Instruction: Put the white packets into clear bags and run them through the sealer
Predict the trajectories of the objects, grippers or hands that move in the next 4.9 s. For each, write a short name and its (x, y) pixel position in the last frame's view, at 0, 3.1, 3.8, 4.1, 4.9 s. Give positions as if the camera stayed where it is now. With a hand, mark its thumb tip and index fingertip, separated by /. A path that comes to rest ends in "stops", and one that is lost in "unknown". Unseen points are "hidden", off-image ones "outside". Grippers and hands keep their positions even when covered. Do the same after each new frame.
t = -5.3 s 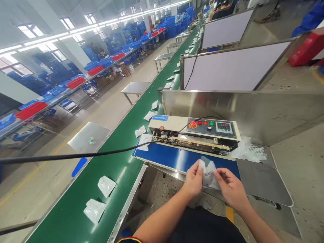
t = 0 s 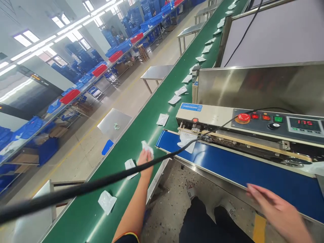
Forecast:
white plastic packet: (147, 148) (185, 136) stops
white plastic packet: hidden (181, 168) (314, 193) (311, 180) (240, 159)
left hand: (151, 154)/(152, 152) (174, 156)/(180, 157) unknown
right hand: (237, 183)/(236, 183) (220, 178)/(215, 173) outside outside unknown

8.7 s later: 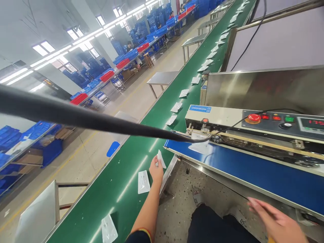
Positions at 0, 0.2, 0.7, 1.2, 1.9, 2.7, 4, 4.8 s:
white plastic packet: (161, 159) (213, 172) outside outside (176, 124) stops
white plastic packet: (109, 229) (109, 229) (109, 229) (109, 229) (109, 229) (158, 153) (323, 187) (241, 157)
left hand: (159, 160)/(157, 156) (202, 168)/(201, 161) (291, 176)/(282, 185) (321, 167)/(306, 172) (202, 149)/(200, 147) (160, 152)/(160, 151) (323, 170)/(317, 178) (256, 151)/(255, 156)
right hand: (251, 198)/(247, 201) (222, 177)/(218, 174) outside/(315, 193) outside unknown

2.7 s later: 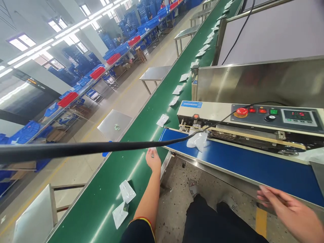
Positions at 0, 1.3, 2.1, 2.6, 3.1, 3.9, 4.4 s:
white plastic packet: (152, 151) (299, 173) (231, 149) stops
white plastic packet: (127, 191) (127, 191) (127, 191) (141, 160) (160, 147) outside outside
left hand: (154, 150)/(154, 148) (302, 158)/(296, 166) (243, 144)/(243, 149) (145, 157)/(140, 158) (162, 150)/(160, 148) (307, 168)/(304, 174) (310, 160)/(300, 168)
right hand: (259, 186)/(260, 188) outside (281, 157)/(282, 158) unknown

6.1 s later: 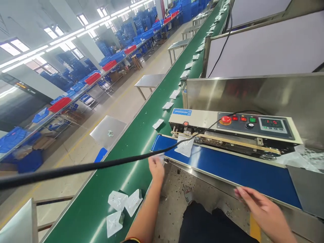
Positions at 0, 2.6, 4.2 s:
white plastic packet: (158, 159) (187, 147) hidden
white plastic packet: hidden (168, 170) (250, 163)
left hand: (156, 155)/(159, 155) (157, 165)/(160, 164) (235, 151)/(235, 156)
right hand: (239, 188)/(236, 190) (214, 183)/(214, 183) (264, 159)/(260, 163)

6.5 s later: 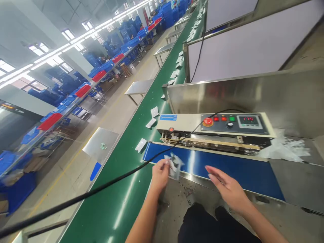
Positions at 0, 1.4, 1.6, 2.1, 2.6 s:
white plastic packet: (174, 166) (258, 164) (248, 163) (209, 155) (209, 155)
white plastic packet: (172, 169) (289, 184) (282, 182) (275, 176) (274, 167)
left hand: (167, 161)/(169, 162) (248, 150)/(243, 158) (237, 149)/(236, 158) (270, 175)/(272, 190) (267, 158)/(263, 164)
right hand: (214, 177)/(210, 172) (266, 156)/(267, 159) (261, 154)/(261, 159) (299, 160)/(278, 162) (280, 160)/(287, 164)

